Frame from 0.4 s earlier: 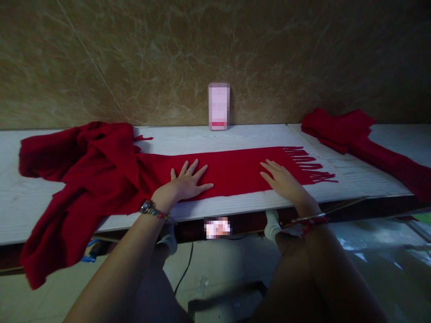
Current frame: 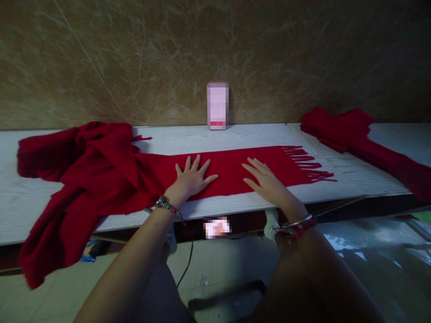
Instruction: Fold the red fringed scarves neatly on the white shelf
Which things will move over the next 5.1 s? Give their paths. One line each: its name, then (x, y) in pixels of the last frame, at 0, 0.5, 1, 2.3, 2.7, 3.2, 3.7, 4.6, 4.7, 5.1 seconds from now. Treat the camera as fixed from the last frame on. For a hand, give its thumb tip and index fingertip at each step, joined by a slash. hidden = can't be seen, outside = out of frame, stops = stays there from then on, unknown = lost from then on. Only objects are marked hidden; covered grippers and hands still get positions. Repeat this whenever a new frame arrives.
right hand: (244, 178)/(239, 166) (278, 170)/(275, 162) (240, 183)/(233, 172) (279, 170)/(275, 161) (217, 182)/(217, 167) (239, 174)/(243, 159) (247, 173)/(247, 161) (271, 157)/(271, 150) (272, 156)/(272, 149) (238, 192)/(229, 184)

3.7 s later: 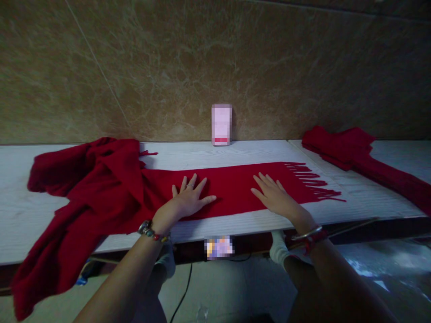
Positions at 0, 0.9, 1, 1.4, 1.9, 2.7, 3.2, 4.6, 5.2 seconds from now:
red fringed scarf: (164, 187) (164, 188) (163, 188) (165, 187) (169, 185) (169, 185) (172, 185) (214, 178) (208, 189)
right hand: (250, 190)/(251, 177) (275, 174)/(274, 166) (276, 173)/(275, 165) (242, 210)/(233, 202) (247, 211)/(235, 209) (251, 204)/(248, 208) (255, 200)/(249, 203) (317, 196)/(296, 188) (287, 188)/(272, 175)

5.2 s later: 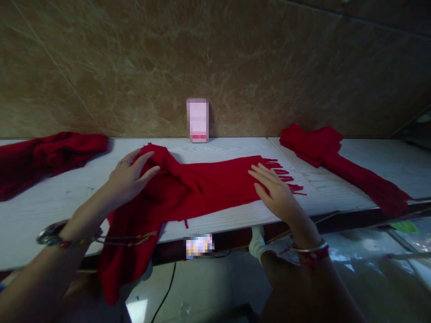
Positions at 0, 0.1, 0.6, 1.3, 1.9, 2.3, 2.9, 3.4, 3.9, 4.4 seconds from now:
red fringed scarf: (178, 188) (177, 190) (170, 175) (174, 183) (143, 193) (136, 187) (144, 179) (132, 176) (135, 180) (137, 181)
left hand: (157, 165)/(153, 154) (147, 166)/(143, 156) (148, 161)/(148, 133) (122, 171)/(122, 158) (124, 175)/(113, 168) (187, 181)/(184, 166) (193, 168)/(197, 159) (186, 165)/(192, 166) (173, 190)/(175, 191) (167, 200)/(176, 197)
right hand: (255, 185)/(242, 173) (237, 185)/(226, 172) (208, 194)/(205, 180) (211, 194)/(209, 181) (216, 189)/(213, 176) (256, 181)/(256, 172) (272, 179)/(275, 173) (223, 195)/(217, 185) (232, 192)/(221, 189) (232, 201)/(222, 199)

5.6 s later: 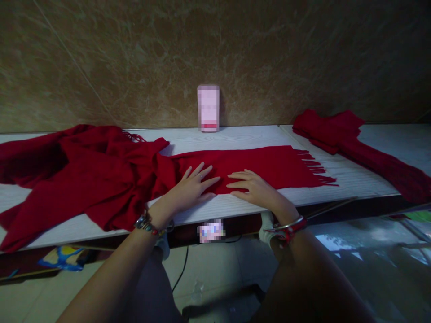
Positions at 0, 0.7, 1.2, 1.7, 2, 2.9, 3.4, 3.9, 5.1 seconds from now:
left hand: (212, 192)/(218, 179) (205, 188)/(213, 182) (209, 192)/(215, 184) (206, 184)/(215, 183) (209, 189)/(212, 183) (201, 189)/(206, 188) (186, 185)/(205, 175) (197, 189)/(213, 177) (239, 174)/(233, 162)
right hand: (231, 191)/(224, 187) (226, 190)/(222, 187) (224, 187)/(221, 189) (224, 186)/(218, 184) (230, 188)/(222, 182) (251, 184)/(239, 185) (250, 187)/(234, 182) (253, 183)/(243, 172) (247, 171)/(241, 163)

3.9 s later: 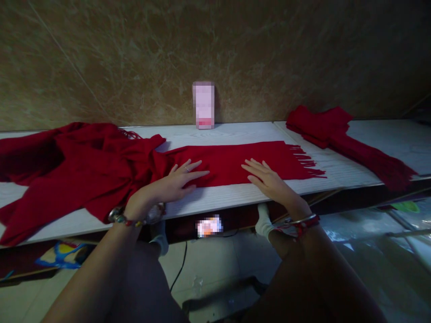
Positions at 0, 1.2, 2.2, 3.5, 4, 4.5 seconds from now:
left hand: (194, 183)/(209, 172) (234, 169)/(229, 157) (212, 156)/(206, 149) stops
right hand: (247, 177)/(238, 167) (242, 166)/(237, 159) (228, 159)/(225, 150) (230, 157)/(232, 147) (260, 165)/(258, 156) (232, 162)/(232, 151)

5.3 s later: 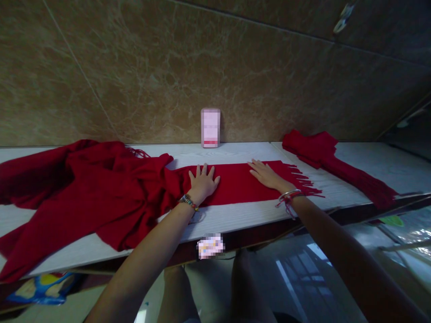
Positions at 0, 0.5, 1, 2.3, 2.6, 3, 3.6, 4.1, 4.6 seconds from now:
left hand: (219, 176)/(213, 167) (219, 176)/(213, 168) (194, 208)/(198, 196) (180, 192)/(188, 192) (175, 200)/(182, 200) (154, 189)/(162, 190) (165, 210)/(174, 207) (183, 219)/(193, 205) (183, 222)/(193, 206)
right hand: (252, 171)/(248, 163) (270, 165)/(270, 159) (214, 185)/(206, 180) (210, 197)/(212, 199) (211, 201)/(211, 203) (212, 196)/(213, 199) (216, 209)/(211, 208) (217, 186)/(211, 188) (192, 184)/(185, 177)

